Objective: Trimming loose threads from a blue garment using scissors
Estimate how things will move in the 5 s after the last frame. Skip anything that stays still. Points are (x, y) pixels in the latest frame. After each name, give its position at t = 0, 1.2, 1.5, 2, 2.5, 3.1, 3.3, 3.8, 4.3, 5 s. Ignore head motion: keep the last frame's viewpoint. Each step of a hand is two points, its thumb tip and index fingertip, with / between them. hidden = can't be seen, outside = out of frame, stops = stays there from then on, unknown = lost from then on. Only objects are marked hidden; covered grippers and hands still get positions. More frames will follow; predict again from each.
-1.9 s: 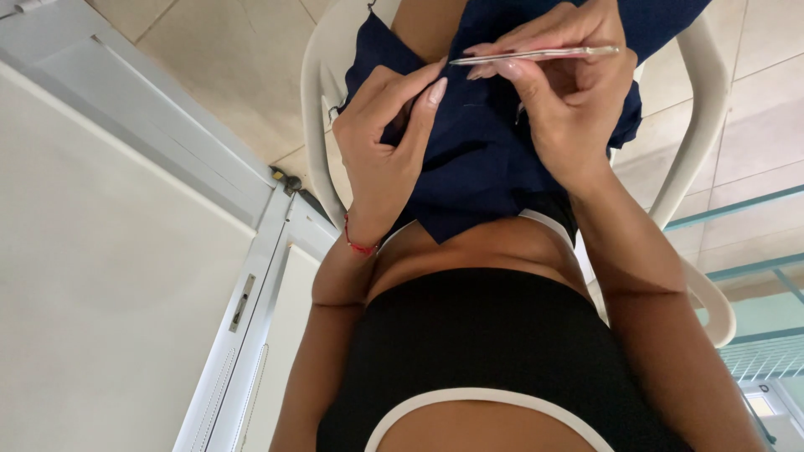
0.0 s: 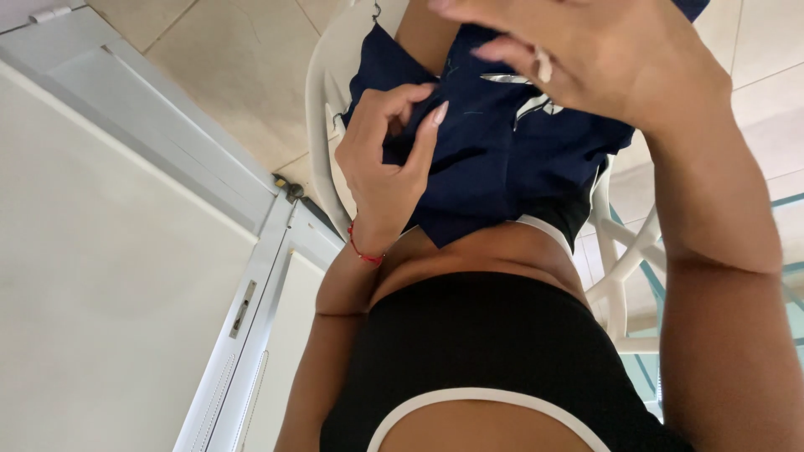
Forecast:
navy blue garment: (490, 132) (482, 93) (488, 102) (482, 112) (489, 111) (489, 117) (489, 117) (487, 118) (488, 115) (477, 110)
small metal scissors with wrapped handles: (523, 88) (523, 88) (523, 88) (533, 100) (486, 200) (490, 199) (490, 197) (563, 173) (529, 156) (515, 163)
pink metal tweezers: (543, 63) (561, 99) (489, 184) (486, 167) stops
left hand: (440, 105)/(430, 95) (450, 124)/(496, 124) (459, 138)/(476, 112) (467, 152)/(482, 138) (473, 161)/(478, 151) (473, 164)/(477, 153) (472, 164)/(477, 152) (467, 162)/(474, 151) (469, 159)/(475, 148) (469, 151)/(482, 155)
right hand: (517, 17)/(460, 10) (513, 112)/(518, 106) (470, 271)/(471, 213) (549, 82)/(550, 78) (497, 237)/(473, 187) (494, 242)/(477, 209) (495, 236)/(476, 204) (531, 210)/(546, 165) (490, 145)/(542, 146) (536, 114)/(508, 141)

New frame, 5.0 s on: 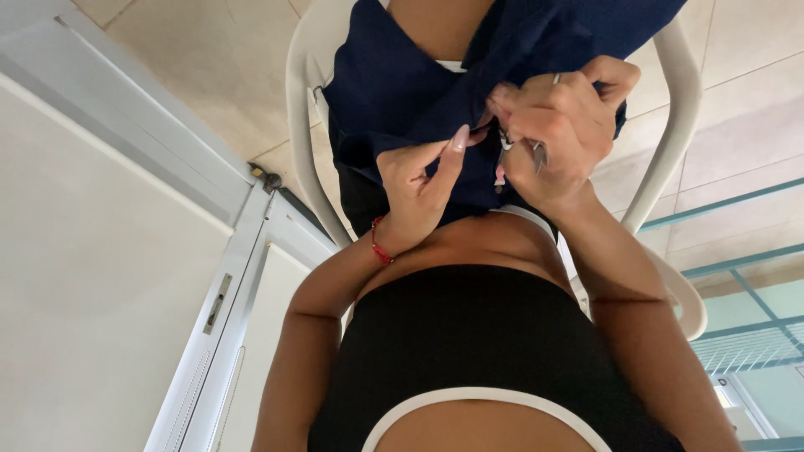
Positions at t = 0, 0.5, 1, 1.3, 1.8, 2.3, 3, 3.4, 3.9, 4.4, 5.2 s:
navy blue garment: (475, 95) (474, 103) (477, 79) stops
small metal scissors with wrapped handles: (525, 146) (544, 115) (468, 148) (471, 146) (480, 146) (487, 145) (492, 145) stops
left hand: (465, 138)/(477, 143) (440, 101)/(444, 96) (422, 89)/(435, 93) (426, 90)/(436, 102) (431, 87)/(436, 108) (436, 88)/(439, 108) (435, 90)/(440, 106) (437, 91)/(444, 106) (439, 91)/(445, 108) (440, 92)/(443, 112) (441, 96)/(451, 114)
right hand: (537, 100)/(507, 127) (501, 69)/(510, 81) (452, 204)/(465, 159) (460, 201)/(466, 158) (482, 195)/(466, 162) (494, 190)/(476, 165) (510, 186)/(479, 166) (511, 182)/(476, 166) (516, 181)/(477, 164) (519, 176)/(479, 165) (524, 177)/(482, 167)

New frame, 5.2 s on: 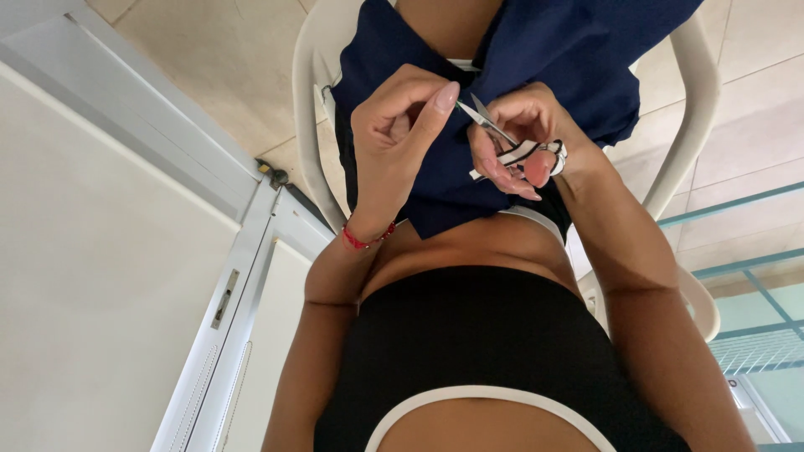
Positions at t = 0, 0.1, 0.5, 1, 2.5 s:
small metal scissors with wrapped handles: (511, 142) (511, 142) (490, 201) (526, 152) (523, 175)
left hand: (453, 91)/(463, 109) (452, 92)/(465, 109) (461, 101)/(467, 115) (450, 122)/(470, 116) (488, 200)/(513, 183)
right hand: (539, 177)/(494, 165) (540, 177)/(494, 166) (493, 267)/(468, 221) (470, 131)/(473, 116) (519, 155)/(533, 147)

